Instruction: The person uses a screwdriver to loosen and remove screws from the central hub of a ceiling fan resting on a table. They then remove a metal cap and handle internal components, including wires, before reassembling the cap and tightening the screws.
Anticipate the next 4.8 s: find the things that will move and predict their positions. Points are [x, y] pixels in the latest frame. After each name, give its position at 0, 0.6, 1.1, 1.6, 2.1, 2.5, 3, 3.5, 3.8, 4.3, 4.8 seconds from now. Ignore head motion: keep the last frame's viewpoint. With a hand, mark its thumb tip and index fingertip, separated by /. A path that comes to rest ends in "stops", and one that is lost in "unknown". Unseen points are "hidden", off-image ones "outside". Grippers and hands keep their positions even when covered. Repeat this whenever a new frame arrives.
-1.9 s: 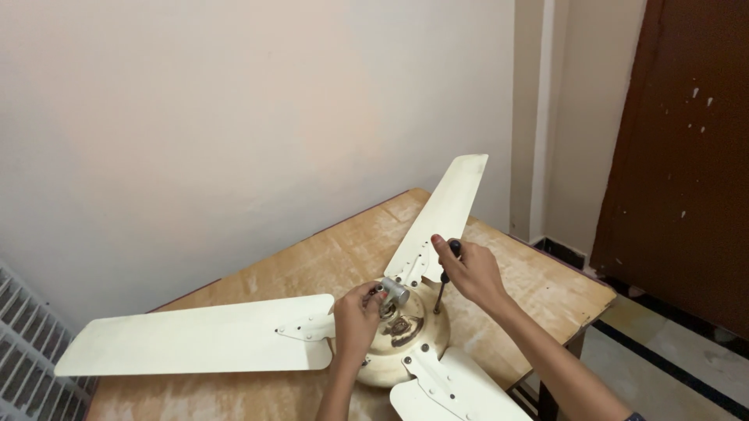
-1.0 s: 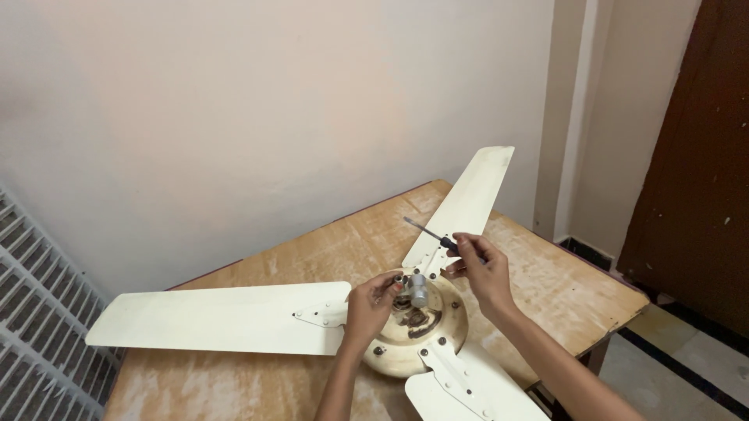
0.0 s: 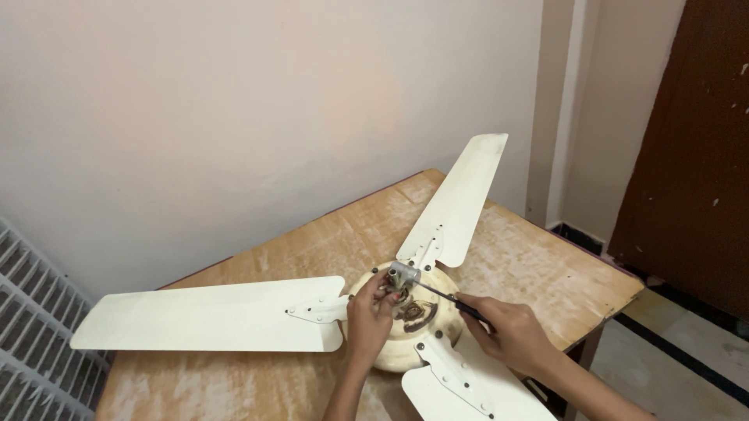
black-handled screwdriver: [456, 303] [447, 312] [445, 312] [443, 314] [445, 314] [443, 314] stops
right hand: [464, 319]/[458, 296] [453, 335]/[448, 310] [453, 336]/[445, 309] [458, 342]/[444, 309] [467, 342]/[447, 319] [444, 327]/[446, 316] [462, 340]/[449, 307] [448, 337]/[442, 306] [449, 337]/[442, 307] [447, 335]/[443, 303] [463, 348]/[445, 306]

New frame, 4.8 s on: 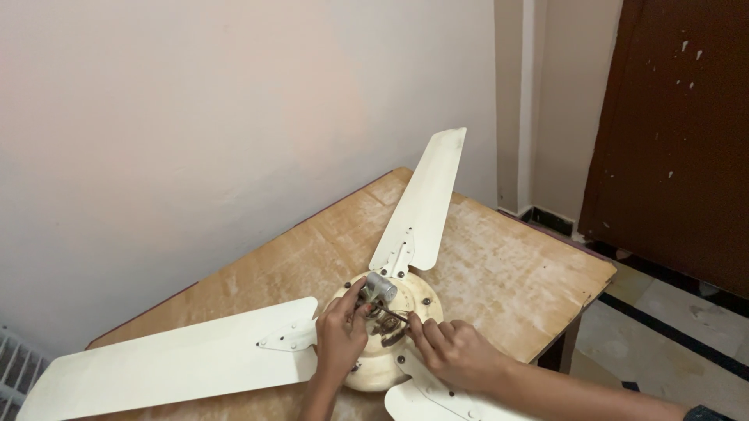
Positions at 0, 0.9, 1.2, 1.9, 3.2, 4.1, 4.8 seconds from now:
right hand: [440, 354]/[418, 313] [415, 334]/[416, 319] [440, 350]/[418, 308] [424, 339]/[414, 306] [429, 348]/[408, 317] [432, 354]/[411, 321] [416, 343]/[407, 320]

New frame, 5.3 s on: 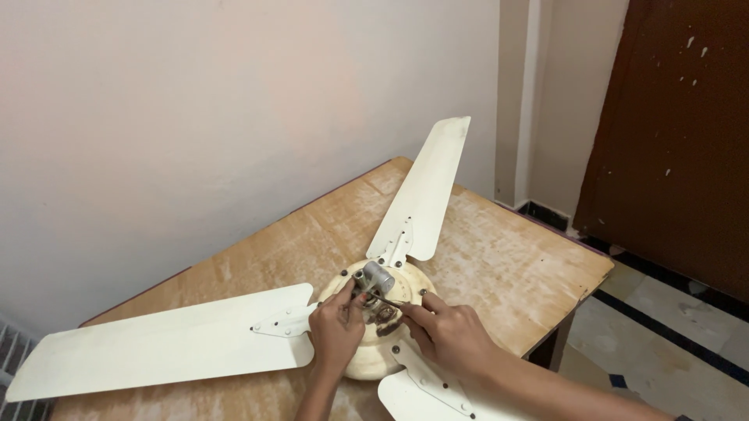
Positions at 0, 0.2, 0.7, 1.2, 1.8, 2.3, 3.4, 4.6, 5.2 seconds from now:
left hand: [358, 298]/[351, 278] [360, 297]/[351, 279] [360, 297]/[353, 278] [360, 296]/[353, 279] [358, 296]/[352, 276] [356, 299]/[352, 276] [364, 304]/[352, 275] [365, 300]/[360, 290] [364, 301]/[359, 290]
right hand: [409, 325]/[405, 310] [423, 331]/[405, 301] [437, 346]/[412, 308] [430, 340]/[407, 307] [429, 341]/[407, 309] [416, 337]/[405, 312] [421, 336]/[419, 307] [428, 335]/[411, 310] [428, 337]/[410, 311]

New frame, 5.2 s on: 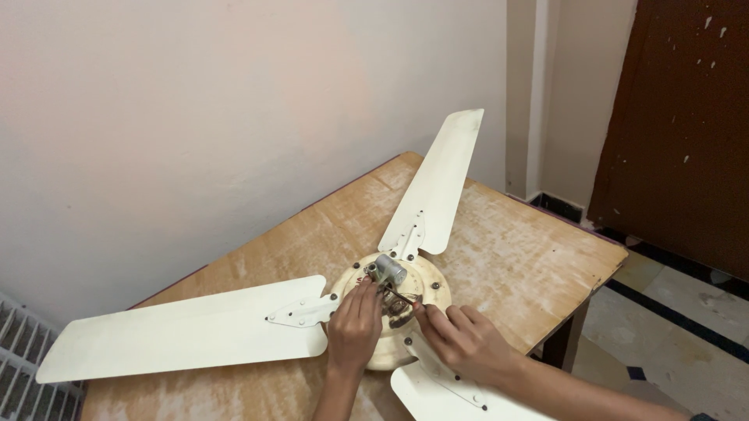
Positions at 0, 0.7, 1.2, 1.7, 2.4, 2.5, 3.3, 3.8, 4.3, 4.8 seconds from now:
black-handled screwdriver: [420, 306] [422, 302] [421, 300] [421, 303] [426, 298] [430, 297] [476, 278] [471, 279] [447, 270] [447, 270]
left hand: [376, 296]/[371, 285] [377, 296]/[372, 286] [376, 297]/[372, 286] [376, 295]/[372, 285] [378, 298]/[373, 286] [381, 298]/[370, 288] [368, 273]/[367, 256] [368, 275]/[364, 260] [359, 274]/[359, 265] [364, 285]/[360, 271]
right hand: [440, 332]/[422, 305] [435, 322]/[424, 296] [436, 320]/[423, 294] [440, 327]/[429, 294] [422, 304]/[423, 303] [428, 305]/[426, 301] [475, 285]/[479, 277] [471, 285]/[479, 281] [424, 271]/[424, 262] [350, 261]/[374, 252]

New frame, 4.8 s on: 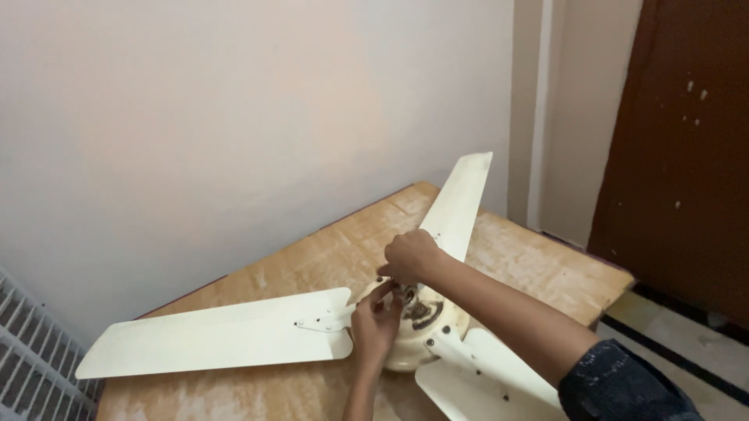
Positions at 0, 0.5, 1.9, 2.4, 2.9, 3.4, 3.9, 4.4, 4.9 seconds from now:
left hand: [398, 297]/[392, 285] [401, 311]/[394, 290] [454, 389]/[450, 348] [383, 303]/[385, 271] [385, 302]/[389, 272] [390, 298]/[391, 272] [391, 298]/[392, 274] [395, 278]/[391, 276] [394, 277]/[390, 275]
right hand: [383, 275]/[405, 268] [384, 284]/[412, 282] [382, 280]/[400, 281] [388, 280]/[406, 281] [391, 283]/[400, 283] [394, 284]/[399, 275] [394, 285]/[396, 274] [434, 328]/[432, 307] [518, 328]/[528, 317]

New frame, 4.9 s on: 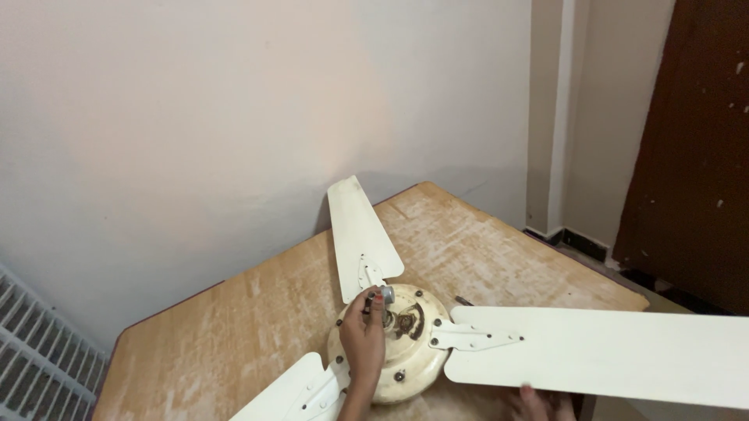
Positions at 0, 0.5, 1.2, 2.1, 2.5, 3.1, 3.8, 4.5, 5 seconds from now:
left hand: [379, 295]/[377, 290] [380, 295]/[377, 290] [373, 313]/[386, 282] [376, 304]/[378, 292] [361, 304]/[380, 292] [372, 305]/[370, 300] [368, 326]/[390, 298] [381, 308]/[371, 301] [368, 318]/[364, 300]
right hand: [518, 354]/[531, 340] [508, 345]/[514, 331] [506, 340]/[511, 329] [483, 350]/[524, 327] [455, 419]/[506, 388] [490, 367]/[479, 355] [497, 365]/[488, 355] [484, 394]/[479, 376] [378, 309]/[383, 289]

